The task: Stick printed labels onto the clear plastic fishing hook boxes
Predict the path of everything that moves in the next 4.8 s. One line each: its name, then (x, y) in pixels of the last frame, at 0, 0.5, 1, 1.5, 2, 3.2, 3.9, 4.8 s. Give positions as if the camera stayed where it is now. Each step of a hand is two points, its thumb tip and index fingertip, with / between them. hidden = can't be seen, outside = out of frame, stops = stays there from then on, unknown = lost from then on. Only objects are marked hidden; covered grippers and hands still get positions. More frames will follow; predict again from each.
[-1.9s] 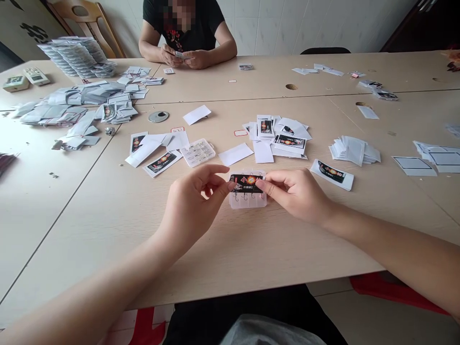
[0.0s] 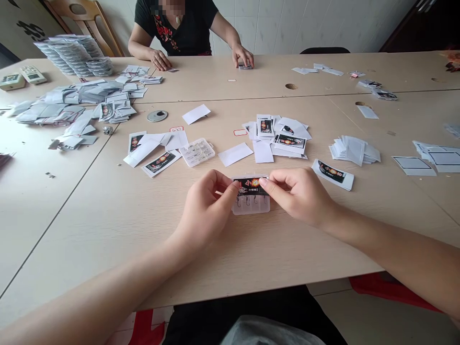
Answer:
clear plastic fishing hook box: (251, 196) (252, 196) (252, 196) (252, 196) (252, 197) (253, 197) (253, 192) (256, 212)
black printed sticker label: (250, 187) (250, 186) (250, 186) (250, 186) (250, 186) (251, 186) (252, 181) (255, 200)
left hand: (241, 183)/(232, 193) (241, 184)/(232, 193) (241, 184)/(232, 193) (240, 184)/(232, 193) (240, 184)/(232, 194) (243, 185)/(234, 193) (241, 182)/(230, 187) (253, 189)/(252, 207)
right hand: (263, 184)/(286, 199) (262, 183)/(284, 197) (263, 183)/(284, 197) (262, 183)/(283, 198) (262, 183)/(283, 199) (262, 183)/(286, 198) (264, 175)/(266, 192) (252, 191)/(259, 210)

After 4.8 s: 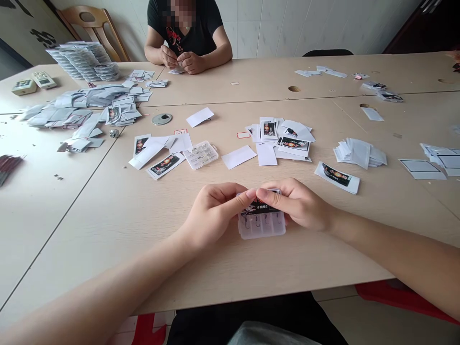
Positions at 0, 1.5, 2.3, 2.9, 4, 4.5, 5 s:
clear plastic fishing hook box: (261, 215) (260, 215) (257, 202) (250, 169) (231, 82) stops
black printed sticker label: (259, 203) (259, 202) (257, 190) (258, 161) (227, 80) stops
clear plastic fishing hook box: (201, 155) (201, 155) (201, 155) (201, 155) (202, 155) (204, 167) (204, 167)
left hand: (257, 192)/(256, 210) (246, 186)/(248, 213) (247, 188)/(245, 205) (220, 167)/(218, 163) (227, 187)/(216, 166) (219, 180)/(206, 155) (212, 176)/(195, 152)
right hand: (257, 194)/(264, 213) (270, 179)/(265, 219) (261, 196)/(257, 204) (267, 165)/(267, 167) (255, 195)/(246, 199) stops

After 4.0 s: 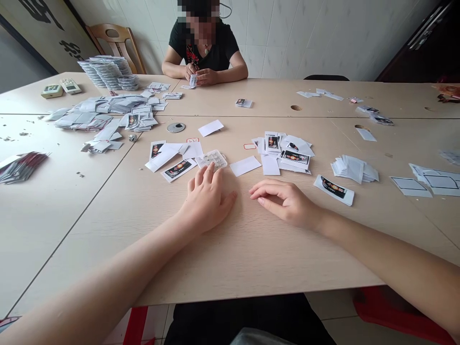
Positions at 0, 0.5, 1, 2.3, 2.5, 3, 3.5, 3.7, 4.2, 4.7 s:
clear plastic fishing hook box: (213, 161) (214, 172) (213, 172) (234, 193) (234, 193) (234, 193) (235, 193) (236, 193) (240, 197) (246, 199)
left hand: (234, 192)/(225, 172) (228, 185)/(217, 161) (221, 181)/(207, 159) (242, 202)/(235, 181) (242, 202)/(235, 180) (242, 203)/(235, 180) (242, 203)/(236, 181) (244, 204)/(237, 181) (242, 206)/(241, 186) (232, 201)/(238, 174)
right hand: (261, 200)/(252, 203) (260, 201)/(252, 205) (260, 200)/(252, 204) (260, 201)/(250, 203) (260, 201)/(250, 203) (260, 201)/(250, 203) (261, 201)/(251, 204) (261, 201)/(251, 204) (256, 210)/(248, 196) (258, 207)/(249, 184)

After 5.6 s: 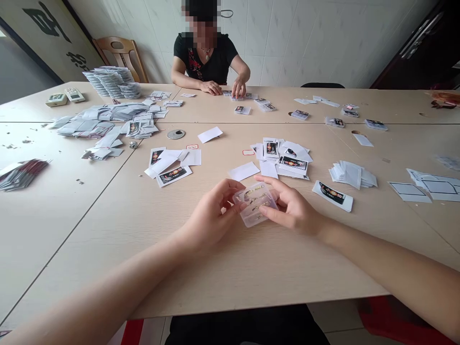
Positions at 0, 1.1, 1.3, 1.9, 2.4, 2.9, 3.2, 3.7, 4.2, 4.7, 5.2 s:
clear plastic fishing hook box: (255, 204) (260, 218) (260, 219) (262, 197) (262, 201) stops
black label on white backing paper: (333, 195) (333, 195) (333, 195) (333, 195) (333, 195) (333, 194) (334, 194) (286, 179) (260, 194) (257, 203) (258, 208)
left hand: (246, 203)/(245, 195) (251, 203)/(250, 217) (250, 204)/(248, 217) (248, 208)/(245, 218) (242, 212)/(240, 217) (243, 212)/(239, 220) (242, 213)/(241, 216) (256, 207)/(252, 212) (257, 208)/(253, 218) (253, 208)/(252, 220) (254, 208)/(250, 223)
right hand: (261, 210)/(254, 178) (265, 234)/(256, 190) (265, 233)/(255, 189) (269, 194)/(270, 179) (274, 191)/(273, 182) (314, 186)/(330, 188) (319, 186)/(330, 190) (291, 187)/(291, 192) (269, 213)/(267, 216) stops

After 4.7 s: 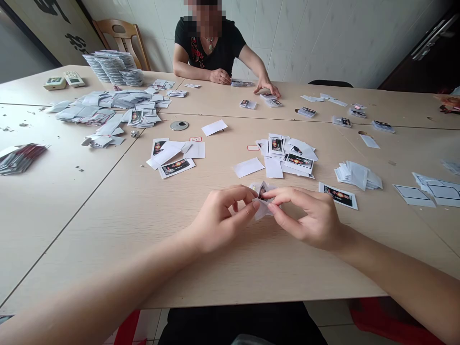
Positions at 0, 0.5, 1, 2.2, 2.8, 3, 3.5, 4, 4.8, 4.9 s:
black label on white backing paper: (263, 198) (264, 203) (264, 204) (264, 205) (267, 191) (267, 194) (261, 199) (260, 202) (266, 208) (265, 207)
left hand: (258, 203)/(256, 216) (258, 204)/(254, 218) (257, 203)/(252, 216) (255, 202)/(252, 216) (247, 197)/(250, 179) (248, 204)/(263, 191) (245, 205)/(253, 206) (246, 201)/(248, 205) (248, 221)/(267, 214) (255, 225)/(266, 213)
right hand: (275, 209)/(272, 211) (276, 209)/(273, 211) (277, 210)/(274, 210) (285, 219)/(279, 202) (283, 189)/(270, 200) (277, 193)/(271, 213) (274, 198)/(274, 224) (274, 203)/(273, 225) (266, 213)/(266, 219) (266, 211)/(267, 219)

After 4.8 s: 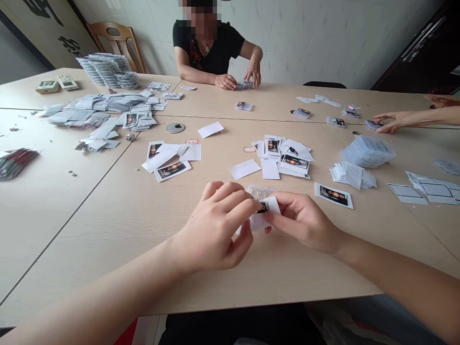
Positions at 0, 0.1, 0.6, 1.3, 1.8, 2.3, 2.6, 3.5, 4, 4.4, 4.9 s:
left hand: (245, 224)/(263, 216) (252, 227)/(263, 216) (253, 218)/(259, 218) (252, 218)/(258, 219) (253, 220)/(261, 220) (253, 222)/(264, 222) (253, 223)/(262, 221) (250, 214)/(257, 215) (248, 210)/(255, 213) (251, 214)/(257, 213) (269, 246)/(263, 214)
right hand: (263, 215)/(263, 221) (263, 213)/(264, 221) (259, 222)/(265, 231) (260, 222)/(259, 230) (263, 222)/(275, 229) (269, 212)/(284, 230) (268, 214)/(267, 230) (269, 215)/(252, 220) (269, 215)/(257, 226) (270, 214)/(264, 229) (277, 212)/(266, 221)

